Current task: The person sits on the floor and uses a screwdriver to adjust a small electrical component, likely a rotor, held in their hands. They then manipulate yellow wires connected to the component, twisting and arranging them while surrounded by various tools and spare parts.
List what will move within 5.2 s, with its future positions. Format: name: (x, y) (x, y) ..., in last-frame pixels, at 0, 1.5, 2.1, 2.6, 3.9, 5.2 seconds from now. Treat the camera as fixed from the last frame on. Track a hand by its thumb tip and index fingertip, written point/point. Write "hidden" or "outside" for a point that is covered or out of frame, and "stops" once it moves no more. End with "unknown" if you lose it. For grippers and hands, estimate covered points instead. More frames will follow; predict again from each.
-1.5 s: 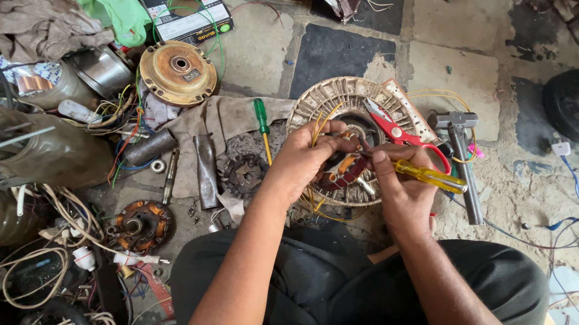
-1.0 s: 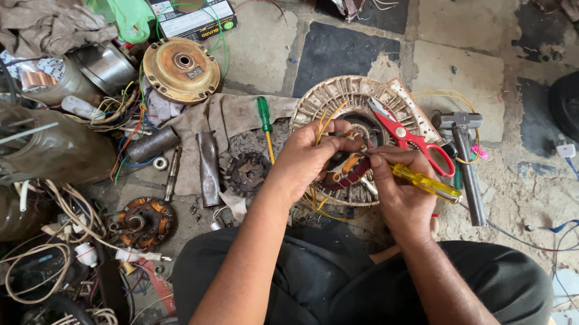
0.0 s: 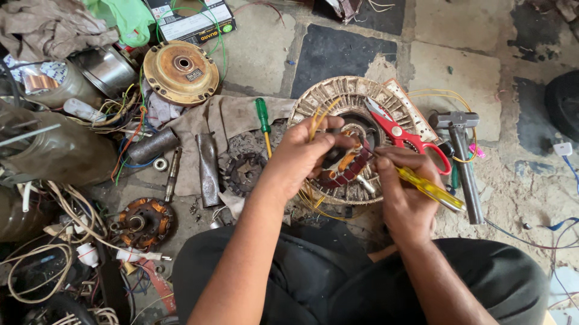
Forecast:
yellow-handled tester screwdriver: (423, 186) (335, 246) stops
pair of yellow wires: (317, 123) (251, 182) (257, 180) (258, 179) (354, 220) (346, 212)
black electrical plug: (446, 149) (432, 156) (424, 136) hidden (435, 149) (435, 149)
left hand: (331, 137)/(339, 125) (246, 154)/(244, 153) (252, 153)/(251, 152) (252, 151)/(252, 152) (328, 199)/(320, 201) (323, 169)/(315, 173)
right hand: (382, 161)/(388, 161) (427, 167)/(439, 155) (425, 139)/(425, 134) (418, 142)/(419, 134) (389, 237)/(384, 227) (362, 230)/(354, 224)

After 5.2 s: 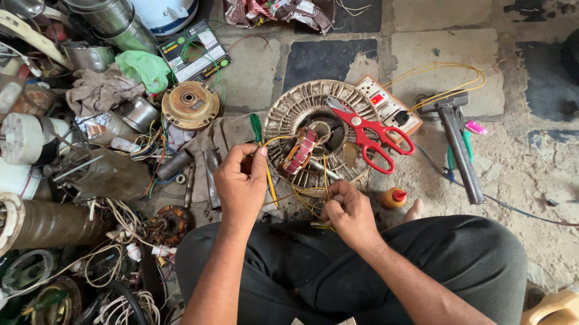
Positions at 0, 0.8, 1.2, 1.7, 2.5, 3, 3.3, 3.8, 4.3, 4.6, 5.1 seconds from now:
pair of yellow wires: (303, 185) (302, 188) (303, 189) (302, 190) (300, 191) (303, 193) (304, 192) (306, 198) (298, 177) stops
left hand: (262, 148)/(258, 152) (261, 152)/(258, 158) (261, 151)/(258, 158) (262, 151)/(259, 157) (259, 148)/(255, 153) (263, 150)/(258, 155) (263, 150)/(259, 155) (256, 153)/(252, 157) (260, 176)/(256, 181) (261, 175)/(257, 179) (258, 161)/(254, 166)
right hand: (332, 203)/(326, 199) (337, 191)/(331, 184) (341, 184)/(337, 177) (345, 184)/(343, 175) (345, 184)/(343, 175) (347, 184)/(344, 176) (349, 184)/(345, 177) (354, 184)/(351, 177) (330, 200)/(327, 192) (330, 198)/(327, 191) (339, 187)/(337, 179)

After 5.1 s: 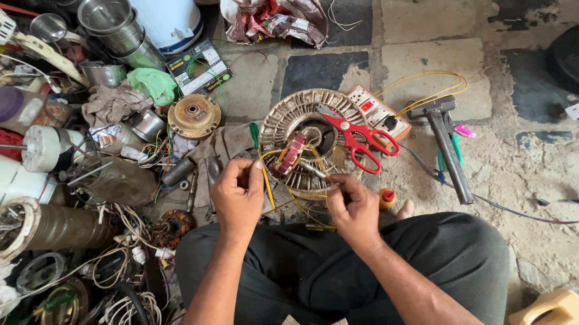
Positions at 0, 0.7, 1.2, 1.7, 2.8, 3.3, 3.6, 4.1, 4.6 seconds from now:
copper-wound motor stator with red rim: (291, 153) (291, 153) (291, 153) (291, 153) (291, 153) (291, 153) (291, 153) (298, 154) (306, 158)
pair of yellow wires: (297, 179) (302, 191) (298, 193) (296, 193) (285, 200) (234, 192) (253, 162) (270, 136) (271, 139)
left hand: (257, 163)/(254, 167) (257, 154)/(253, 160) (257, 157)/(253, 160) (255, 155)/(251, 158) (278, 214)/(283, 212) (220, 175)/(222, 173) (247, 148)/(247, 143) (268, 145)/(270, 140) (272, 146)/(273, 143)
right hand: (335, 188)/(333, 180) (346, 182)/(346, 176) (344, 184)/(343, 179) (344, 183)/(343, 178) (298, 225)/(301, 218) (327, 175)/(311, 157) (334, 167)/(325, 161) (301, 120)/(300, 107) (296, 136)/(295, 133)

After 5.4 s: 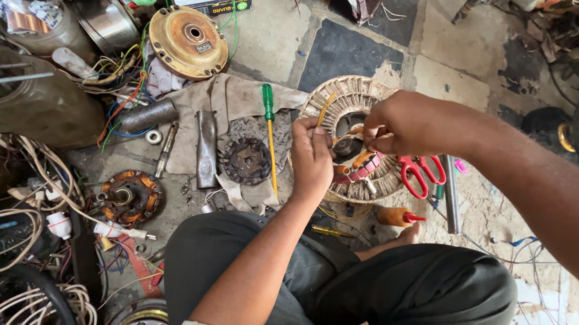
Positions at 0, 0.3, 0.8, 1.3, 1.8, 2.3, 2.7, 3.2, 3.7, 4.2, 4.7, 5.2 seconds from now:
right hand: (371, 150)/(365, 141) (371, 147)/(365, 142) (380, 146)/(376, 136) (374, 142)/(361, 136) (372, 150)/(366, 141) (389, 119)/(384, 108) (375, 145)/(364, 138) (371, 146)/(373, 143) (377, 143)/(365, 133) (372, 150)/(364, 141) (372, 152)/(358, 145) (370, 150)/(360, 143)

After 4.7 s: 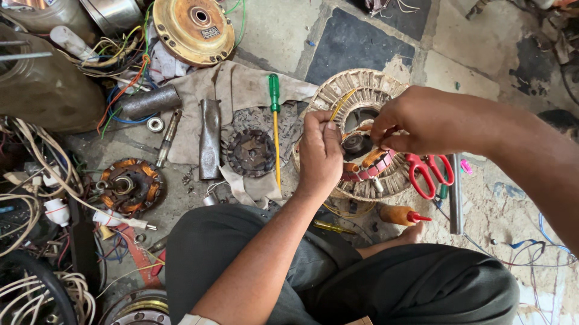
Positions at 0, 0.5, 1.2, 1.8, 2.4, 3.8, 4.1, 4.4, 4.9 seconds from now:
copper-wound motor stator with red rim: (365, 157) (364, 160) (349, 175) (338, 173) (348, 165) (374, 152) stops
pair of yellow wires: (337, 110) (334, 111) (315, 111) (302, 106) (302, 104) (296, 93) (327, 134) (352, 190) (362, 201)
left hand: (330, 123)/(331, 120) (328, 123)/(330, 119) (308, 128)/(307, 124) (294, 125)/(290, 125) (296, 126)/(292, 122) (296, 104)/(293, 101) (324, 144)/(321, 141) (350, 216)/(347, 207) (340, 184)/(338, 179)
right hand: (381, 150)/(367, 142) (379, 148)/(368, 141) (371, 156)/(372, 153) (362, 156)/(360, 145) (413, 109)/(413, 96) (400, 173)/(404, 162) (374, 210)/(378, 199) (345, 234)/(351, 216) (390, 207)/(385, 200)

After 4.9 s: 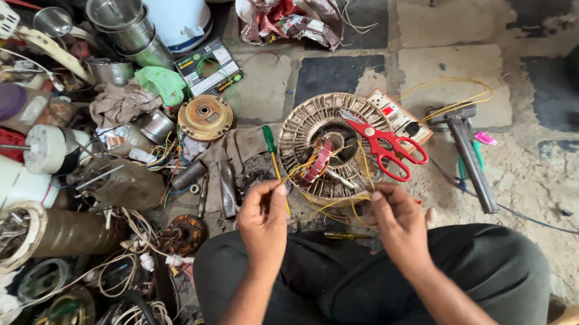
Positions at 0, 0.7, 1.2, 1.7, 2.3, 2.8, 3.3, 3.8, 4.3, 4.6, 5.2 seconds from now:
pair of yellow wires: (327, 199) (318, 177) (317, 178) (316, 177) (299, 193) (316, 194) (313, 184) (314, 185) (314, 185) (320, 191) (320, 191)
left hand: (282, 189)/(282, 185) (284, 167)/(281, 163) (284, 168)/(282, 165) (280, 167)/(277, 165) (239, 176)/(235, 174) (262, 146)/(260, 142) (273, 145)/(272, 140) stops
right hand: (375, 199)/(372, 194) (351, 204)/(349, 198) (351, 204)/(349, 199) (349, 204)/(347, 199) (354, 189)/(352, 184) (365, 203)/(364, 193) (357, 211)/(356, 201) (353, 211)/(353, 202) (351, 211)/(350, 202) (369, 202)/(371, 191) (367, 203)/(367, 191)

